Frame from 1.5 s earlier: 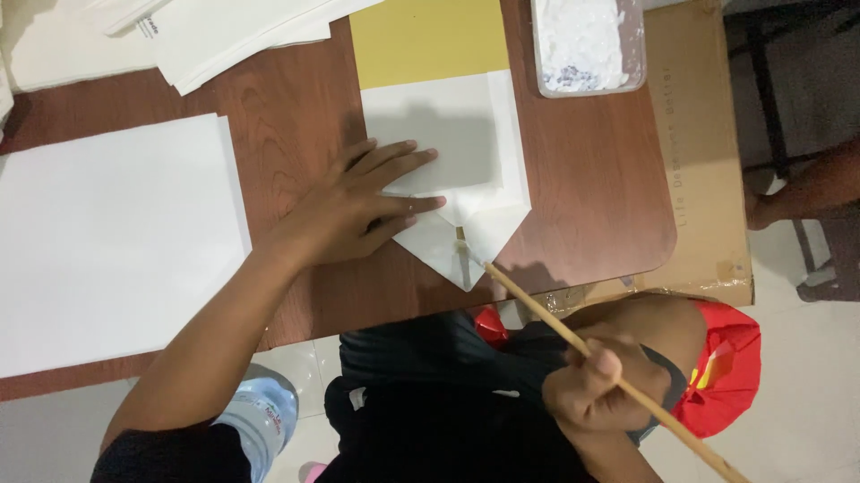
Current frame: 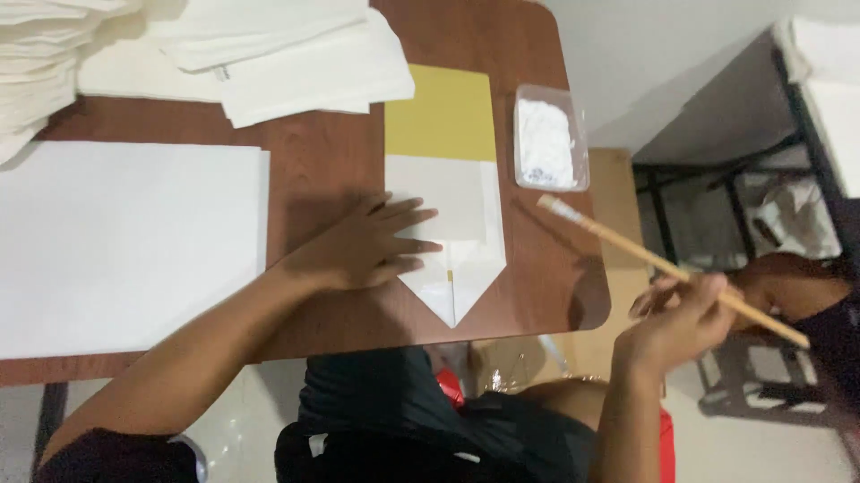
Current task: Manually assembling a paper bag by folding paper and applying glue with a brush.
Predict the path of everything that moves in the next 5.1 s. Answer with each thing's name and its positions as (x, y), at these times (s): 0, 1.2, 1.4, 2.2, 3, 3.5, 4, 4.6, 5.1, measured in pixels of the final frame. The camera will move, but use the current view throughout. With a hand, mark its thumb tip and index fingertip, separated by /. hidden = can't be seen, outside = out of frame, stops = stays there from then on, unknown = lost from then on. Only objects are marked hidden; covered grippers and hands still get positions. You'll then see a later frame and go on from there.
wooden glue brush: (672, 270) (614, 143) (598, 161) (584, 170) stops
left hand: (418, 264)/(438, 252) (426, 293)/(439, 263) (426, 291)/(442, 262) (430, 287)/(441, 264) stops
right hand: (718, 280)/(690, 290) (629, 137)/(613, 150) (615, 160)/(598, 174) (562, 287)/(577, 281) (467, 327)/(472, 327) (472, 331)/(472, 328) (473, 313)/(473, 307) (476, 308)/(477, 307) (475, 292)/(474, 294)

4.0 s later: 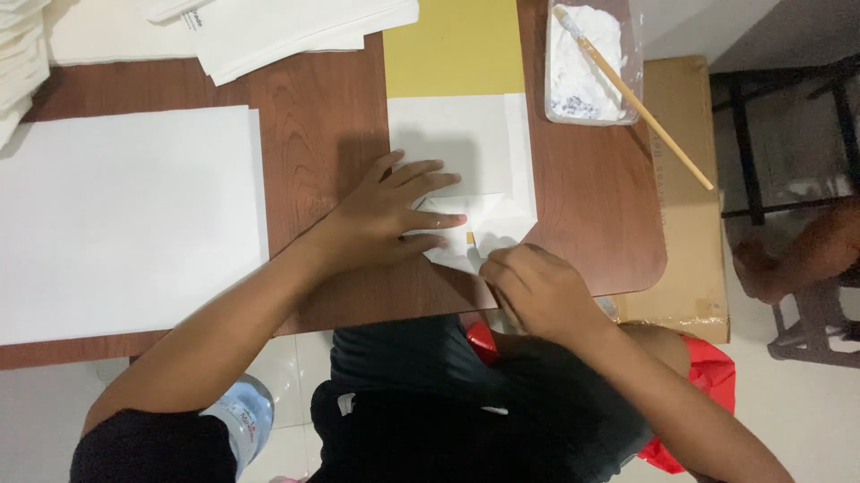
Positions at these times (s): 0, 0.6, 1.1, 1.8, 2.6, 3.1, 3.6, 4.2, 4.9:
yellow cardboard template: (454, 87) (454, 87) (454, 87) (454, 87) (454, 87) (458, 90) (466, 87) stops
left hand: (441, 244)/(459, 227) (444, 248)/(457, 224) (444, 248)/(457, 224) (447, 243)/(459, 220) (457, 253)/(448, 238) (455, 237)/(448, 230) (450, 231)/(443, 228) (450, 222)/(448, 218) (447, 232)/(450, 222)
right hand: (488, 283)/(489, 275) (491, 278)/(492, 277) (487, 263)/(485, 264) (494, 252)/(492, 252) (479, 231)/(478, 232) (479, 227)/(479, 225) (477, 224)/(481, 224) (474, 216)/(480, 216) (474, 215)/(482, 204)

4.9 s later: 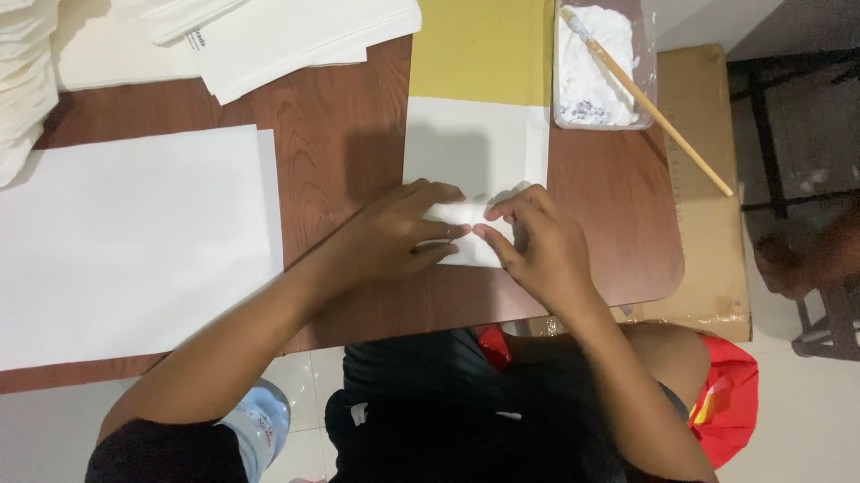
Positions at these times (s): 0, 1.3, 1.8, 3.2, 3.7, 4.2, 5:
white paper bag: (474, 182) (475, 184) (476, 182) (493, 241) (508, 275) (490, 369) (459, 428)
yellow cardboard template: (478, 94) (481, 94) (481, 94) (498, 150) (498, 195) (399, 323) (324, 396)
left hand: (456, 248)/(459, 237) (462, 251)/(460, 213) (461, 252)/(451, 217) (455, 350)/(475, 316) (463, 337)/(468, 277) (313, 347)/(261, 266) (187, 429)/(141, 343)
right hand: (484, 229)/(491, 218) (480, 246)/(488, 204) (481, 246)/(490, 212) (524, 341)/(533, 377) (526, 347)/(510, 349) (543, 414)/(536, 436) (535, 475)/outside

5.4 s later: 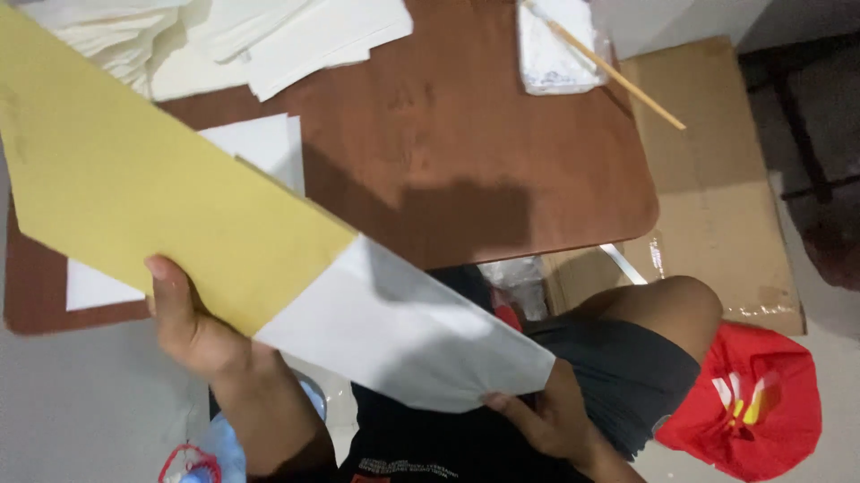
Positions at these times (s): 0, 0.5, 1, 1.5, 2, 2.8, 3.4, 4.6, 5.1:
white paper bag: (406, 330) (415, 285) (415, 315) (423, 298) (415, 208) (438, 203) (448, 197) (442, 199) (439, 204)
yellow cardboard template: (275, 268) (300, 231) (316, 241) (330, 223) (309, 169) (335, 178) (349, 174) (344, 192) (337, 194)
left hand: (156, 265)/(147, 201) (207, 234)/(220, 186) (235, 237)/(252, 210) (247, 224)/(263, 210) (242, 187)/(257, 150) (276, 199)/(282, 162) (280, 187)/(299, 155) (273, 240)/(269, 199) (262, 256)/(254, 217)
right hand: (494, 394)/(492, 370) (504, 357)/(495, 347) (497, 393)/(487, 384) (512, 389)/(502, 367) (517, 278)/(517, 291) (495, 264)/(514, 247) (490, 251)/(517, 231) (508, 245)/(507, 221) (511, 234)/(509, 221)

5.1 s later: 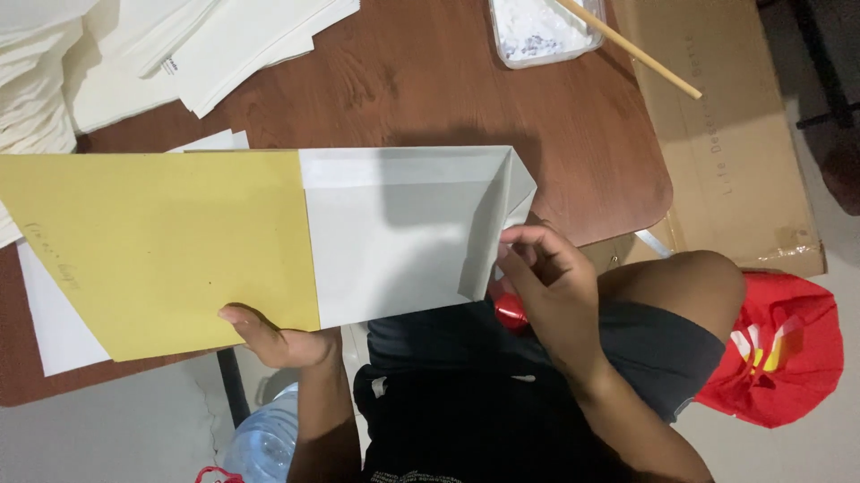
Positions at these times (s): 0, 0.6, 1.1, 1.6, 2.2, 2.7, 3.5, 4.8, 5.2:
white paper bag: (411, 232) (414, 225) (415, 228) (414, 229) (408, 228) (416, 220) (421, 224) (412, 257) (405, 267)
yellow cardboard template: (289, 239) (294, 226) (293, 229) (288, 229) (285, 228) (301, 218) (307, 223) (318, 197) (307, 198)
left hand: (214, 324)/(197, 281) (216, 290)/(213, 240) (224, 306)/(227, 264) (223, 303)/(225, 266) (216, 302)/(219, 256) (222, 271)/(230, 226) (233, 280)/(235, 234) (234, 173)/(237, 171) (221, 175)/(217, 153)
right hand: (500, 256)/(496, 240) (517, 238)/(510, 246) (500, 244)/(505, 235) (511, 244)/(520, 243) (508, 254)/(503, 255) (514, 248)/(520, 252) (501, 268)/(503, 240) (497, 320)/(469, 313) (484, 339)/(508, 363)

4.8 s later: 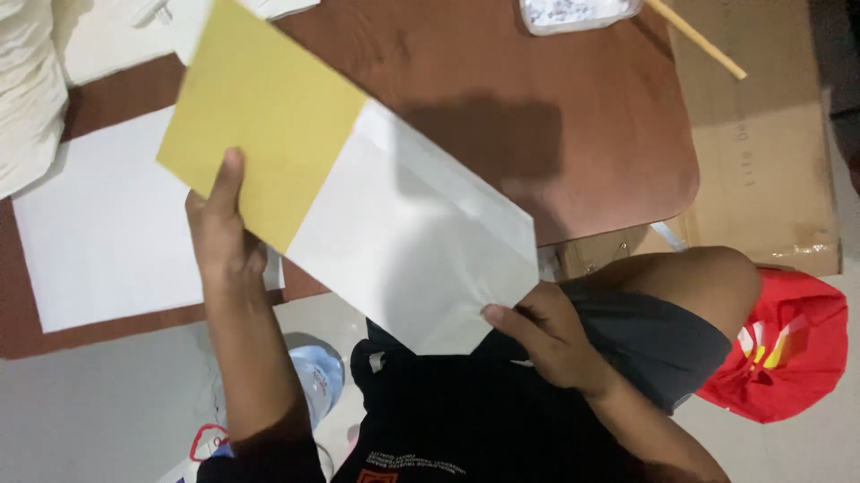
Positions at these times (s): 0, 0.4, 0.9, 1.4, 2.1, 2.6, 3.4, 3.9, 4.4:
white paper bag: (417, 239) (409, 250) (407, 217) (431, 281) (446, 262) (603, 342) (688, 151) (509, 161) (470, 174)
yellow cardboard template: (318, 170) (306, 172) (286, 110) (239, 263) (303, 197) (305, 106) (323, 156) stops
left hand: (230, 140)/(234, 137) (215, 141)/(212, 116) (100, 48)/(81, 21) (269, 127)/(273, 156) (379, 76)/(339, 115) outside/(227, 4) (438, 41)/(392, 68) (473, 264)/(456, 268) (428, 266)/(379, 301)
right hand: (501, 308)/(473, 299) (487, 328)/(511, 354) (466, 316)/(455, 288) (503, 365)/(492, 343) (511, 351)/(527, 370) (577, 419)/(598, 426) (662, 264)/(708, 221) (534, 280)/(572, 222) (521, 272)/(511, 279)

